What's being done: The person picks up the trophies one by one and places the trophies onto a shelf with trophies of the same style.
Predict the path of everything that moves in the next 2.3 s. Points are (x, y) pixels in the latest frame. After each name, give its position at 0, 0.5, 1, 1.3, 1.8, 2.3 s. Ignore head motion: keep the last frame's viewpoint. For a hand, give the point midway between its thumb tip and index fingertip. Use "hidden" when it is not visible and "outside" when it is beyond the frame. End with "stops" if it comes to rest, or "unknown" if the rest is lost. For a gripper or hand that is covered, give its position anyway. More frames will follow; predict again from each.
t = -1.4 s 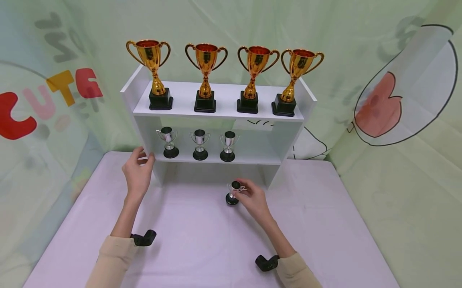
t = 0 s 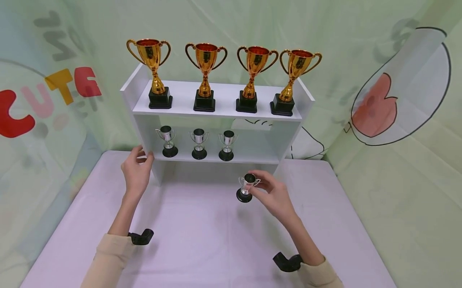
small silver trophy with black base: (247, 188) (256, 169) (257, 160) (257, 154) (257, 147) (256, 146)
right hand: (258, 182) (269, 162) (270, 151) (270, 145) (268, 138) (268, 137)

